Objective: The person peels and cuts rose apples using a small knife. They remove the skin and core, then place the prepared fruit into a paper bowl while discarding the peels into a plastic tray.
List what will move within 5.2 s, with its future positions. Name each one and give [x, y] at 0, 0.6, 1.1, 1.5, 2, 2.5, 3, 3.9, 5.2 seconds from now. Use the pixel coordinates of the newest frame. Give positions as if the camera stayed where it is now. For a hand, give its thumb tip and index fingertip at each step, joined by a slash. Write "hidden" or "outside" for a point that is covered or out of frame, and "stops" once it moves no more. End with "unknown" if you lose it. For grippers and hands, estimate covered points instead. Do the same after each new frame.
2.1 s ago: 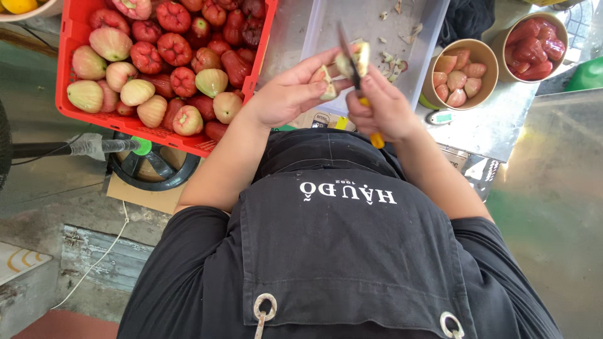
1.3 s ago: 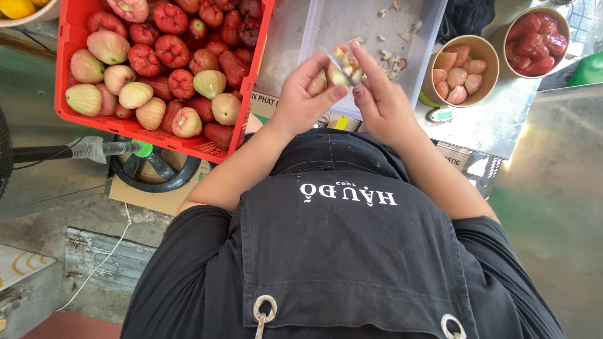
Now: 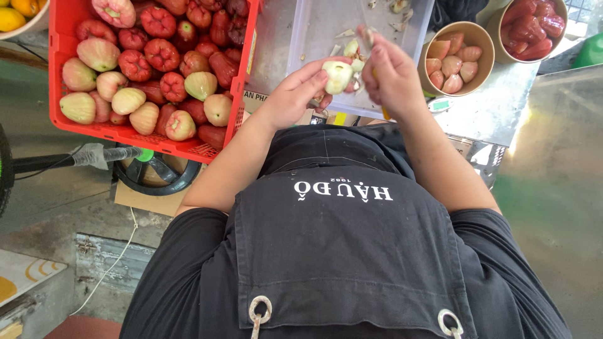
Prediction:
small knife with yellow handle: [374, 72] [382, 77] [481, 36] [479, 38] [391, 57] [338, 59] [377, 43] [462, 30] [401, 91]
pale pinkish rose apple piece: [336, 76] [352, 68] [456, 39] [462, 35] stops
pale green rose apple piece: [351, 49] [351, 49] [351, 49] [351, 49] [351, 49] [351, 49] [351, 49] [351, 49] [362, 33]
left hand: [324, 74]/[346, 64] [353, 93]/[356, 51] [334, 79]/[347, 61] [332, 77]/[354, 57] [331, 62]/[339, 33] [328, 62]/[331, 31] [334, 67]/[335, 26] [350, 94]/[355, 59] [355, 33]/[349, 25]
right hand: [374, 52]/[359, 43] [361, 82]/[365, 57] [465, 44]/[480, 35] [467, 40]/[478, 29] [395, 72]/[403, 36] [347, 74]/[342, 41] [375, 46]/[379, 29] [449, 40]/[460, 29] [404, 68]/[412, 32]

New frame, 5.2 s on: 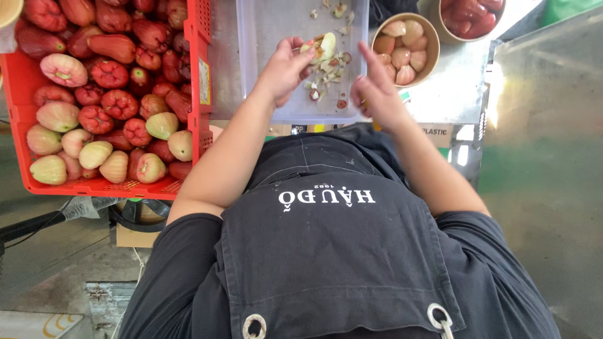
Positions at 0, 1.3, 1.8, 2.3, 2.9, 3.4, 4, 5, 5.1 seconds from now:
small knife with yellow handle: [366, 96] [335, 81] [338, 79] [326, 87] [347, 57] [365, 72] [389, 25] [332, 73] [344, 62]
pale green rose apple piece: [320, 47] [303, 64] [308, 71] [309, 75] [303, 85] [310, 71] [314, 68] [304, 61] [299, 58]
left hand: [313, 48]/[307, 41] [308, 74]/[307, 37] [309, 81]/[315, 46] [299, 80]/[315, 60] [306, 88]/[318, 70] [328, 100]/[319, 52] [298, 59]/[320, 44] [286, 59]/[302, 38] [283, 56]/[297, 34]
right hand: [363, 75]/[364, 40] [340, 93]/[334, 62] [343, 68]/[324, 46] [334, 97]/[328, 55] [341, 58]/[332, 54] [345, 75]/[355, 50] [383, 52]/[393, 23] [336, 58]/[325, 49] [346, 48]/[332, 42]

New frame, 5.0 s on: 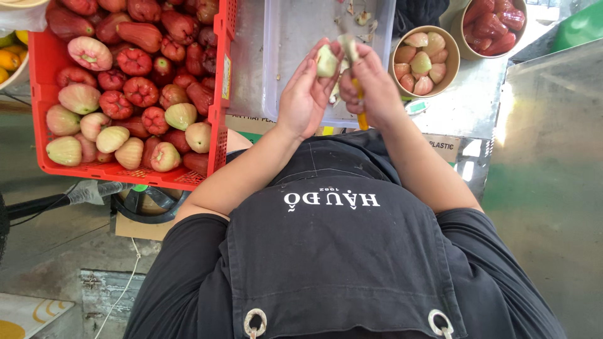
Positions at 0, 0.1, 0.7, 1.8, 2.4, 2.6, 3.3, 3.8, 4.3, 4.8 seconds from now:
small knife with yellow handle: [353, 75] [366, 65] [446, 48] [371, 72] [392, 73] [429, 48] [383, 102] [314, 97] [318, 91] [320, 99]
pale green rose apple piece: [326, 62] [322, 58] [421, 55] [431, 54] stops
green rose apple: [180, 116] [180, 116] [180, 116] [180, 116] [180, 116] [194, 112] [202, 117] [273, 64] [289, 62] [293, 67]
left hand: [308, 59]/[326, 39] [306, 56]/[321, 35] [352, 90]/[334, 28] [153, 97]/[137, 85] [197, 115]/[187, 90] [191, 130]/[187, 108] [208, 115]/[193, 110] [243, 67]/[267, 42] [280, 73]/[280, 38] [301, 65]/[293, 42]
right hand: [359, 61]/[347, 52] [369, 52]/[355, 45] [412, 54]/[430, 41] [356, 85]/[363, 75] [371, 72]/[372, 62] [409, 53]/[408, 45] [386, 83]/[366, 67] [318, 93]/[304, 49] [321, 89]/[313, 43] [311, 90]/[317, 48]

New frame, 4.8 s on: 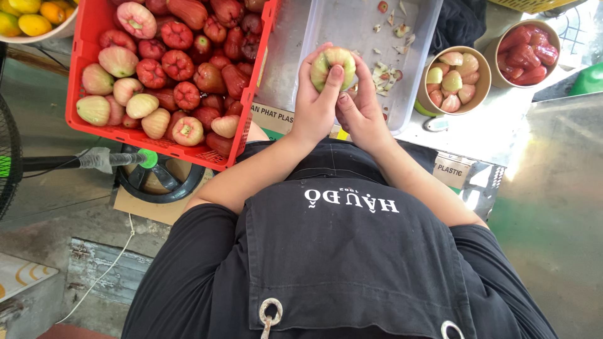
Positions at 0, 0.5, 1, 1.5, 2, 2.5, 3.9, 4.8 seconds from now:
small knife with yellow handle: [347, 105] [345, 109] [382, 83] [353, 106] [347, 100] [366, 104] [469, 86] [463, 71]
green rose apple: [333, 71] [335, 74] [321, 70] [334, 85] [339, 86] [335, 86] [332, 100] [357, 97]
left hand: [337, 70]/[331, 47] [340, 77]/[336, 51] [323, 72]/[327, 55] [336, 109]/[347, 67] [335, 109]/[350, 63] [346, 92]/[352, 65] [344, 113]/[346, 78] [356, 112]/[365, 69]
right hand: [340, 96]/[352, 57] [341, 95]/[347, 61] [384, 61]/[383, 76] [357, 107]/[352, 65] [347, 103]/[343, 71] [371, 93]/[351, 104] [452, 75]/[472, 71] [452, 86]/[451, 76]

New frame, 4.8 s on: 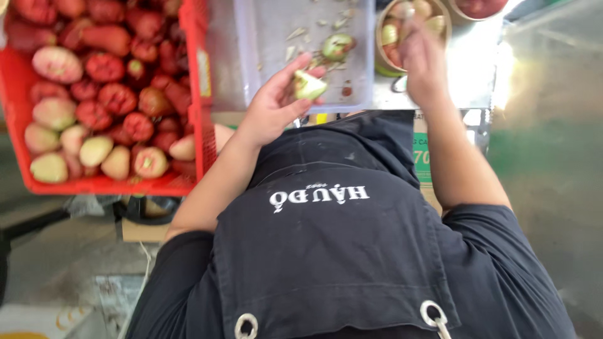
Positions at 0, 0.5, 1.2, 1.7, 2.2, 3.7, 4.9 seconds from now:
small knife with yellow handle: [413, 28] [319, 96] [359, 85] [444, 46] [388, 40] [390, 23] [326, 81]
green rose apple: [308, 86] [298, 95] [328, 92] [423, 56] stops
green rose apple half: [337, 46] [337, 46] [337, 46] [337, 46] [337, 46] [337, 46] [294, 64]
left hand: [308, 103]/[307, 56] [305, 108]/[302, 62] [325, 121]/[310, 54] [318, 112]/[310, 66] [314, 108]/[309, 73] [304, 108]/[299, 80] [258, 60]/[278, 45]
right hand: [406, 47]/[402, 36] [325, 106]/[310, 82] [333, 93]/[336, 61] [432, 51]/[442, 47] [388, 50]/[387, 35] [385, 38]/[397, 30] [328, 84]/[318, 44]

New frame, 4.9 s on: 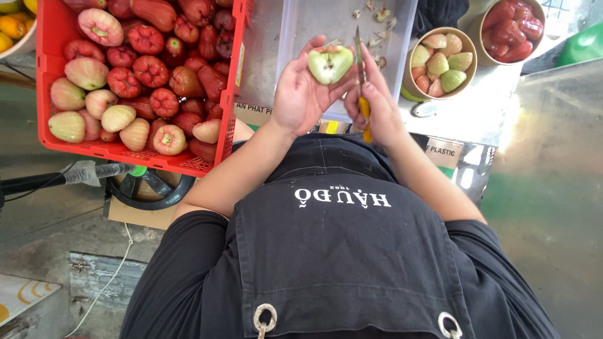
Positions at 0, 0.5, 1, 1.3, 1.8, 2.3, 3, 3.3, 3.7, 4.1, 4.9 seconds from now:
small knife with yellow handle: [363, 85] [339, 84] [335, 71] [346, 97] [341, 86] [364, 76] [464, 80] [451, 69] [348, 78] [321, 82] [362, 78]
green rose apple half: [330, 64] [327, 54] [331, 56] [323, 70] [320, 67] [315, 62] [319, 79] [325, 85] [320, 64] [308, 64] [337, 62]
left hand: [301, 52]/[323, 42] [313, 63]/[320, 34] [318, 62]/[324, 36] [313, 79]/[325, 50] [326, 80]/[318, 40] [314, 71]/[319, 40] [334, 91]/[334, 59] [316, 76]/[333, 61] [304, 60]/[319, 37] [296, 69]/[303, 37] [303, 58]/[340, 54]
right hand: [366, 87]/[361, 49] [345, 89]/[347, 45] [338, 74]/[338, 44] [355, 80]/[333, 84] [343, 93]/[345, 55] [369, 66]/[355, 43] [441, 68]/[454, 65] [435, 81]/[449, 82] [362, 98]/[363, 63] [324, 88]/[320, 53] [345, 76]/[350, 58]

